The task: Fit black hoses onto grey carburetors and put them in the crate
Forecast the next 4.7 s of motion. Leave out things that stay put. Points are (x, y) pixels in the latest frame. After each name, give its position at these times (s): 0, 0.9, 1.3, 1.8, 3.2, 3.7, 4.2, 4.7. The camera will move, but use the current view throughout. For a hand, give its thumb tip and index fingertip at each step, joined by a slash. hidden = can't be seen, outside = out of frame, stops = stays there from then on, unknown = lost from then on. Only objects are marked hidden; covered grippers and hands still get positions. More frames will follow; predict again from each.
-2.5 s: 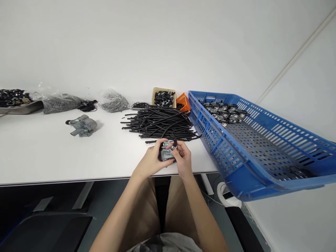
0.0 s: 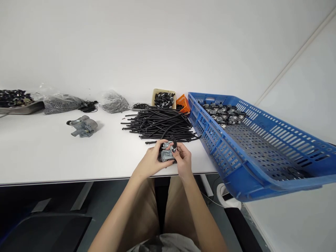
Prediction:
grey carburetor: (167, 152) (165, 154) (164, 155) (159, 158) (147, 147) (150, 148) stops
black rubber hose: (174, 141) (171, 138) (167, 138) (160, 131) (138, 122) (145, 125) stops
black rubber hose: hidden hidden hidden hidden (192, 132) (189, 155) (190, 152) (191, 152)
right hand: (173, 148)/(169, 145) (173, 145)/(168, 140) (172, 145)/(167, 142) (156, 144)/(151, 145) (184, 129)/(184, 130) (167, 144)/(168, 154) (163, 147)/(166, 159) (162, 152)/(161, 159)

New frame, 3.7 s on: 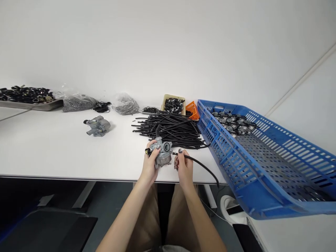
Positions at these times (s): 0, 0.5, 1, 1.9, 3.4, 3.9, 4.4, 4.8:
grey carburetor: (162, 152) (161, 152) (161, 153) (162, 150) (163, 153) (165, 155) (164, 156) (166, 161)
black rubber hose: (158, 129) (155, 128) (156, 128) (158, 129) (161, 129) (163, 130) (165, 132) (168, 137)
black rubber hose: (201, 163) (202, 160) (202, 160) (205, 165) (182, 147) (176, 148) (168, 147) (161, 145)
left hand: (160, 146)/(156, 142) (158, 145)/(155, 142) (158, 145)/(156, 142) (158, 143)/(156, 142) (157, 144)/(159, 143) (158, 145)/(161, 144) (154, 142)/(163, 143) (158, 144)/(165, 147)
right hand: (178, 150)/(178, 160) (174, 153)/(177, 165) (173, 157)/(171, 164) (171, 155)/(163, 151) (172, 155)/(177, 152) (172, 156)/(175, 145) (173, 161)/(169, 142) (171, 174)/(170, 147)

